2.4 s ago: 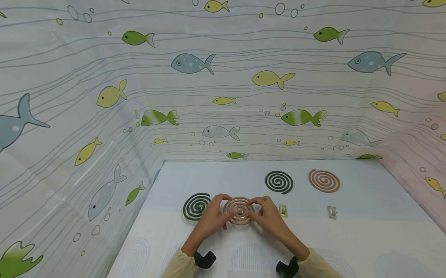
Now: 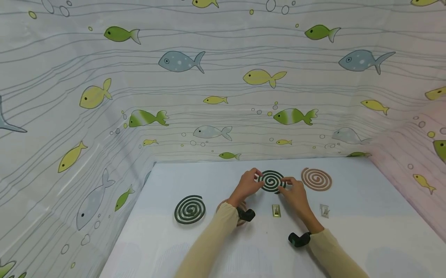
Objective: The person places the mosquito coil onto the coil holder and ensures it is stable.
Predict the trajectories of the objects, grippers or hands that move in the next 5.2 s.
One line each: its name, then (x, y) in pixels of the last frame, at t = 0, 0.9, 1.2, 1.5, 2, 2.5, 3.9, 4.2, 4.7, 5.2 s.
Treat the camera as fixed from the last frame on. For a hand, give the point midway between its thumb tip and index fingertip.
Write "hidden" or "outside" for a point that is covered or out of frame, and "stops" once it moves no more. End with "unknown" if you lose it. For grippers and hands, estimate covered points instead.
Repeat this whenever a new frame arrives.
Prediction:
dark green mosquito coil: (271, 181) (273, 181) (273, 182) (274, 182) (272, 181) (273, 184) (273, 198) (275, 201) (277, 204) (277, 208)
left hand: (259, 180) (261, 182) (260, 183) (260, 182) (262, 179) (262, 182) (262, 195) (264, 198) (268, 203) (271, 207)
right hand: (277, 185) (280, 182) (281, 181) (282, 179) (282, 179) (278, 181) (279, 198) (281, 199) (282, 204) (281, 206)

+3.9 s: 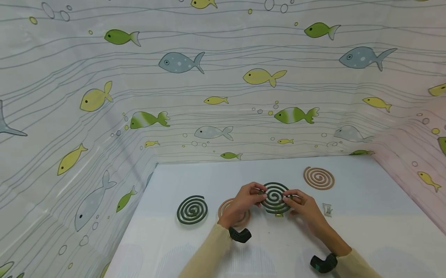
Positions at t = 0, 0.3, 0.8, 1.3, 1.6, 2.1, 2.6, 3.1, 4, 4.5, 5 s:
dark green mosquito coil: (275, 198) (276, 200) (278, 204) (279, 207) (280, 210) (283, 209) (285, 206) (284, 208) (286, 206) (287, 206) (287, 209)
left hand: (263, 195) (266, 198) (269, 203) (273, 207) (274, 210) (276, 209) (277, 207) stops
right hand: (281, 198) (283, 199) (284, 203) (283, 206) (281, 207) (284, 206) (287, 203) (286, 206) (286, 200) (289, 202) (290, 209)

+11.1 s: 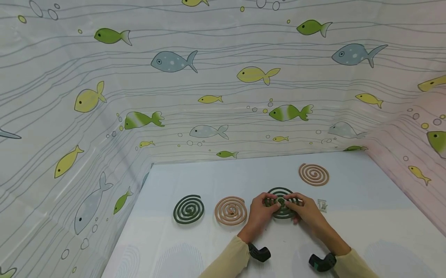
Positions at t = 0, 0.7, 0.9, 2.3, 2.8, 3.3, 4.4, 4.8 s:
left hand: (276, 203) (276, 204) (276, 204) (276, 204) (275, 203) (272, 199) (296, 184) (305, 177)
right hand: (281, 201) (282, 203) (281, 202) (279, 201) (282, 202) (288, 201) (312, 185) (325, 177)

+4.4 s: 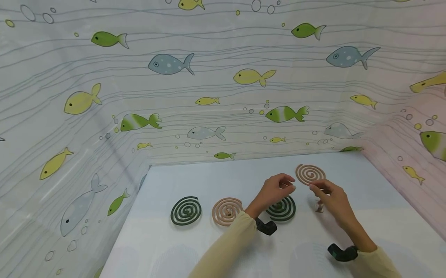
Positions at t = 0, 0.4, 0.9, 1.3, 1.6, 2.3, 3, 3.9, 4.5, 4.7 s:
tan mosquito coil: (310, 175) (310, 175) (310, 175) (312, 174) (312, 174) (312, 172) (315, 173) (315, 183) (317, 187) (319, 190)
left hand: (292, 184) (301, 178) (308, 176) (307, 176) (308, 177) (308, 178) (301, 172) (305, 175) (308, 182) (310, 187)
right hand: (308, 185) (321, 178) (327, 175) (329, 176) (328, 177) (323, 176) (326, 177) (325, 180) (326, 185) (327, 187)

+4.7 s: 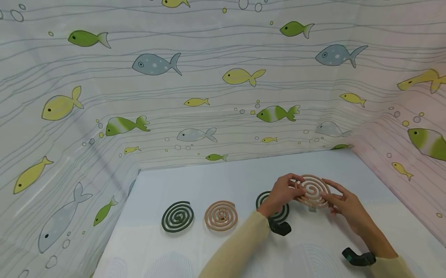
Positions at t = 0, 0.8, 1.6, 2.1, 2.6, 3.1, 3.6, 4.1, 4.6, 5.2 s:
tan mosquito coil: (312, 190) (316, 202) (319, 206) (319, 206) (319, 206) (322, 206) (321, 203) stops
left hand: (303, 187) (307, 200) (308, 206) (308, 206) (308, 207) (313, 206) (312, 206) (313, 205) (313, 207) (311, 202)
right hand: (320, 187) (324, 195) (325, 199) (325, 199) (326, 199) (329, 198) (327, 196) (323, 198) stops

